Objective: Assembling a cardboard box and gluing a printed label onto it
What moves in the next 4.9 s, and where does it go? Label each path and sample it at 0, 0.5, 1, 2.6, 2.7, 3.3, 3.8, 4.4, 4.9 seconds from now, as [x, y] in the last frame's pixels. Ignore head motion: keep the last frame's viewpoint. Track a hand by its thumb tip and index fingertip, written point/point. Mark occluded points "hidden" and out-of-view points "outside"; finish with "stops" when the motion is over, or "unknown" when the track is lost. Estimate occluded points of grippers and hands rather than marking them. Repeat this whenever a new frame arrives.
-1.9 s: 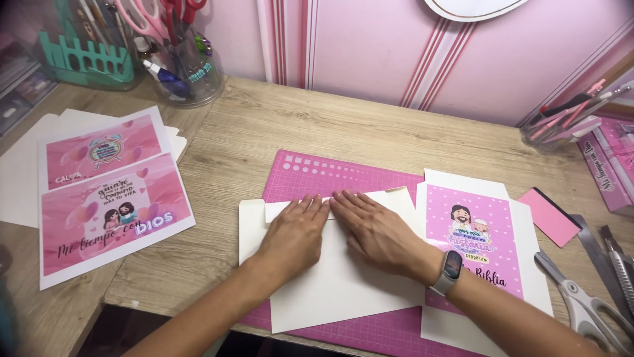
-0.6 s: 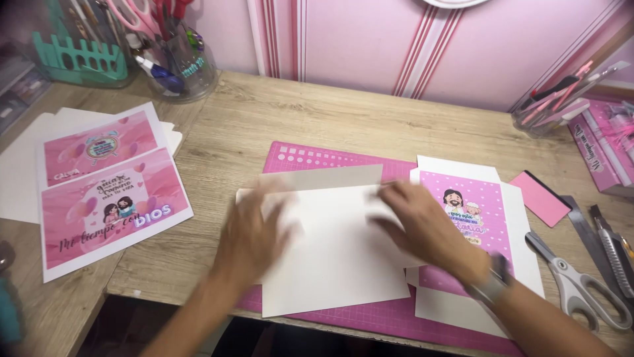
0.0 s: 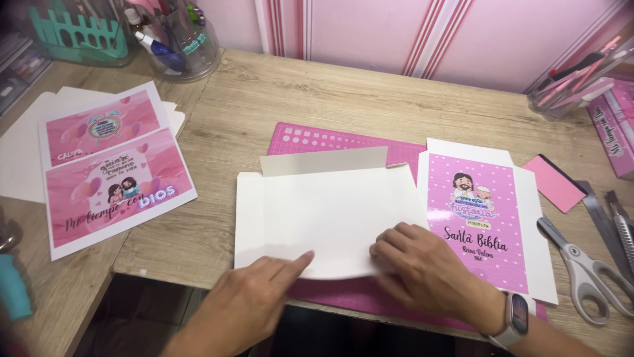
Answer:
plain white cardboard box template: [325, 218] [325, 210] [325, 215] [269, 149] [281, 175] [300, 184] [301, 190] [296, 209] [295, 205]
box template with pink Santa Biblia label: [475, 222] [475, 222] [475, 222] [475, 222] [475, 222] [475, 222] [440, 210] stops
small white glue bottle with yellow tip: [592, 93] [592, 93] [592, 93] [592, 93] [592, 93] [592, 93] [592, 93] [592, 89] outside
gray and white scissors: [574, 253] [574, 253] [574, 253] [574, 253] [574, 253] [594, 250] [600, 265] stops
left hand: [283, 292]/[311, 254] [326, 261]/[308, 217] [271, 273]/[260, 230] [291, 76]/[301, 49] [299, 105]/[309, 87] [302, 143]/[308, 129] [307, 150]/[314, 135] [318, 149]/[322, 138] [323, 146]/[327, 130]
right hand: [369, 273]/[377, 260] [333, 257]/[355, 237] [397, 259]/[398, 220] [375, 261]/[376, 241] [387, 269]/[383, 249] [581, 270]/[575, 243] [472, 248]/[491, 217] [585, 99]/[595, 87] outside

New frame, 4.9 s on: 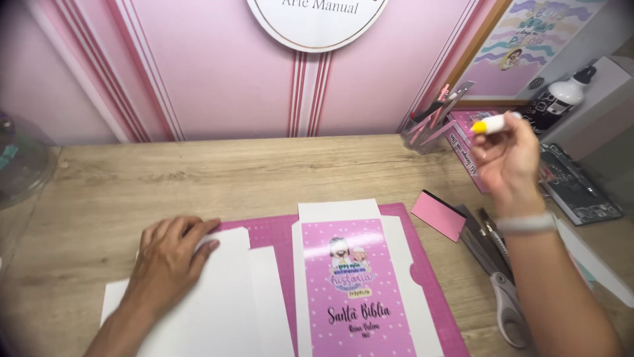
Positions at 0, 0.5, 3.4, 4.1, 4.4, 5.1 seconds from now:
plain white cardboard box template: [203, 312] [192, 333] [192, 343] stops
box template with pink Santa Biblia label: [355, 288] [355, 288] [348, 284] [345, 288] [342, 289] [337, 292]
small white glue bottle with yellow tip: [493, 124] [403, 190] [313, 208] [314, 214] [314, 220] [315, 236]
left hand: [216, 245]/[217, 224] [291, 305]/[292, 284] outside/[367, 356] outside outside outside
right hand: [505, 117]/[498, 121] [409, 184]/[394, 187] [299, 211]/[304, 214] [300, 217]/[307, 221] [299, 224]/[307, 229] [299, 241]/[308, 244]

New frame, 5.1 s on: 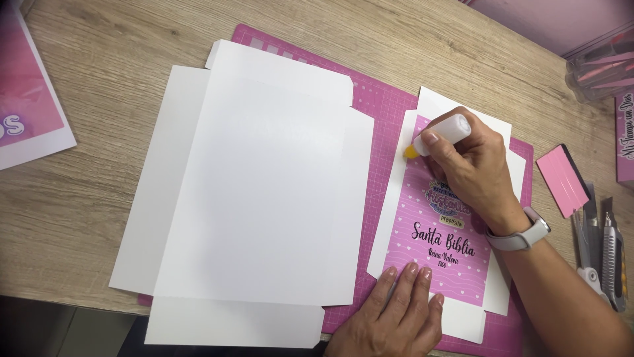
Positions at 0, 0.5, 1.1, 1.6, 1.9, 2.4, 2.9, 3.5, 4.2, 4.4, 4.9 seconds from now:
small white glue bottle with yellow tip: [441, 136] [437, 153] [430, 180] [422, 208] [416, 227] [408, 260] [405, 261] [412, 249] [419, 219] [420, 216] [422, 198]
left hand: [432, 310]/[436, 298] [432, 315]/[438, 299] [423, 321]/[436, 301] [426, 324]/[436, 298] [421, 330]/[436, 289] [416, 331]/[430, 294] [418, 325]/[429, 296] [417, 327]/[431, 294] [418, 326]/[432, 298] [418, 323]/[432, 296] [422, 316]/[431, 296]
right hand: [424, 133]/[429, 143] [420, 154]/[426, 161] [413, 180]/[415, 184] [403, 211]/[404, 214] [397, 233]/[399, 231] [388, 269]/[392, 266] [386, 270]/[387, 251] [394, 256]/[392, 243] [407, 226]/[403, 212] [401, 226]/[399, 208] [410, 205]/[404, 192]

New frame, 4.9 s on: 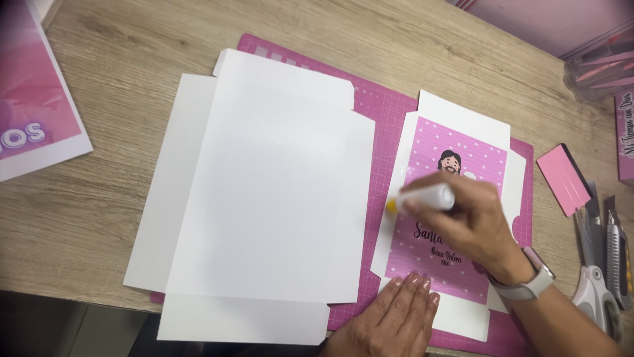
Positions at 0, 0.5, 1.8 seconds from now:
small white glue bottle with yellow tip: [424, 198] [424, 190] [433, 136]
right hand: [412, 205]/[406, 193] [408, 198]/[405, 188] [418, 143]/[415, 137]

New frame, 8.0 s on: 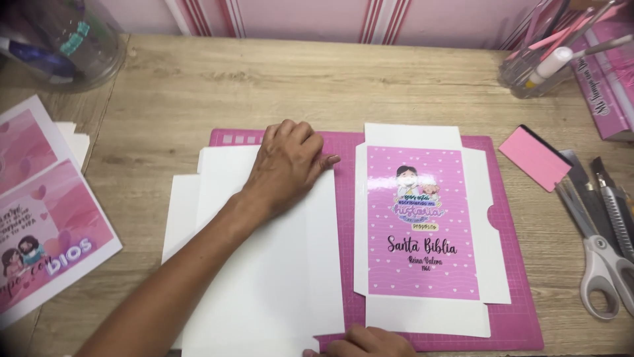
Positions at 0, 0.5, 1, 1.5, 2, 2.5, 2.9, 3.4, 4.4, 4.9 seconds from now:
plain white cardboard box template: [266, 253] [263, 236] [256, 228] [272, 236] [269, 237] [275, 234] [274, 233] [274, 231] [271, 241] [272, 239]
box template with pink Santa Biblia label: [420, 220] [420, 220] [415, 225] [411, 222] [409, 226] [409, 228] [409, 228] [409, 228] [415, 244] [416, 244]
left hand: [338, 158]/[316, 156] [325, 171]/[331, 161] [313, 176]/[321, 163] [326, 172]/[335, 160] [329, 172]/[339, 158] [330, 170]/[341, 157] stops
right hand: [312, 347]/[327, 350] [392, 302]/[387, 302] [413, 204]/[411, 154] [385, 234]/[390, 220] [391, 315]/[376, 318] [379, 320]/[350, 321] [377, 319]/[347, 318] [376, 317]/[349, 313] [386, 321]/[399, 323] [388, 318]/[403, 319]

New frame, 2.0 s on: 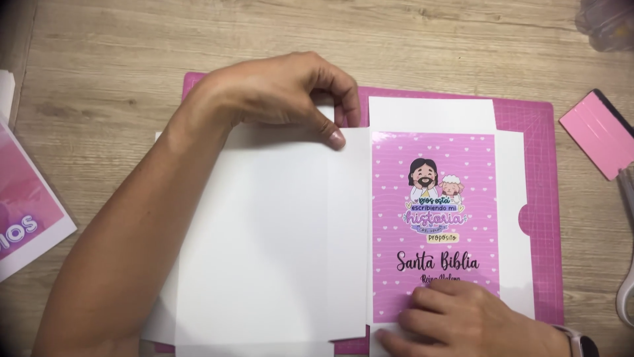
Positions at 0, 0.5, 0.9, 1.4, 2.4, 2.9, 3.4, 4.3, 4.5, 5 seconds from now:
plain white cardboard box template: [258, 233] [266, 228] [265, 227] stops
right hand: [401, 333]/[382, 333] [385, 332]/[352, 335] [383, 331]/[349, 331] [382, 328]/[351, 326] [388, 312]/[401, 311] [390, 306]/[405, 307] [392, 301]/[411, 319] [394, 307]/[407, 323] [394, 305]/[405, 323] [390, 306]/[387, 319]

